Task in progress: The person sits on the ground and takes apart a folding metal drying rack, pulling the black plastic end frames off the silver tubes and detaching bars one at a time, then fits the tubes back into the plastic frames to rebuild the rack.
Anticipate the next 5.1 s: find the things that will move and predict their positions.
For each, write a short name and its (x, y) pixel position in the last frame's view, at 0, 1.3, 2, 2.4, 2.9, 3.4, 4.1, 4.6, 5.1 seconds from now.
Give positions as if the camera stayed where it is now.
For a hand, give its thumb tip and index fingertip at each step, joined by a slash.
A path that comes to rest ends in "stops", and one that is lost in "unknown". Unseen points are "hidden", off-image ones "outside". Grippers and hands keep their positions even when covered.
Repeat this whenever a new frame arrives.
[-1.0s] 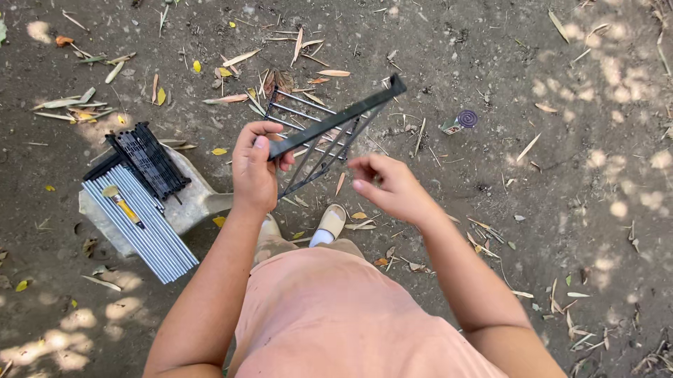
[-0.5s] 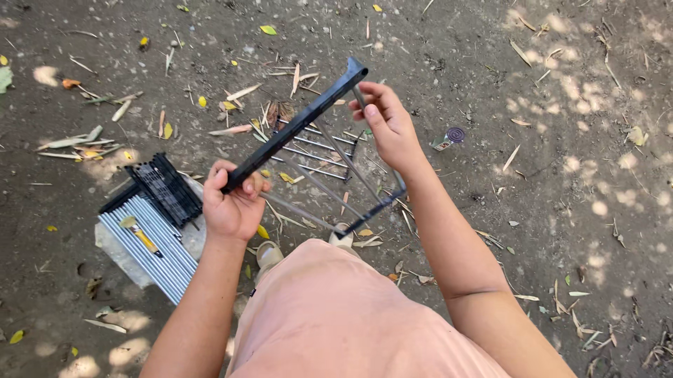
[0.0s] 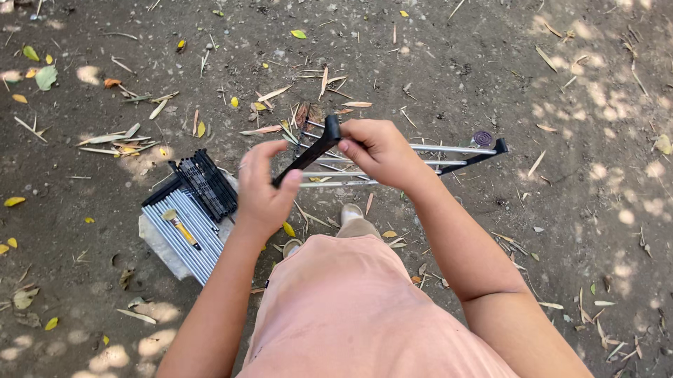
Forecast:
rack shelf of four silver tubes with black plastic ends: (384, 166) (429, 112) (343, 88) (340, 74) (345, 45) (364, 78) (300, 153) (315, 142) (346, 137)
left hand: (292, 173)/(279, 149) (333, 107)/(332, 100) (213, 139)/(223, 131) (287, 189)/(285, 173) (312, 191)/(296, 158) (299, 101)/(263, 51) (171, 128)/(173, 137) (139, 118)/(133, 112) (218, 112)/(207, 110)
right hand: (343, 144)/(342, 141) (344, 108)/(352, 98) (372, 42)/(378, 13) outside outside (353, 82)/(346, 77) (492, 66)/(450, 68) (445, 71)/(448, 45) (445, 79)/(459, 46)

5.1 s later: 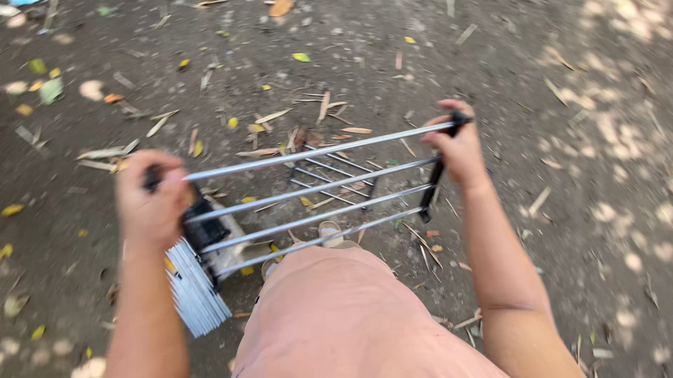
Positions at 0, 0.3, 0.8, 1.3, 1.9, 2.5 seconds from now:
rack shelf of four silver tubes with black plastic ends: (316, 197) (324, 160) (345, 199) (297, 243) (296, 271) (282, 252)
left hand: (181, 175)/(169, 173) (245, 145)/(248, 154) (279, 184)/(264, 175) (215, 235)/(220, 214) (167, 241)/(201, 219) (166, 230)/(188, 222)
right hand: (427, 138)/(443, 105) (414, 125)/(422, 73) (280, 193)/(282, 183) (220, 241)/(216, 233) (188, 259)/(200, 249) (196, 254)/(200, 242)

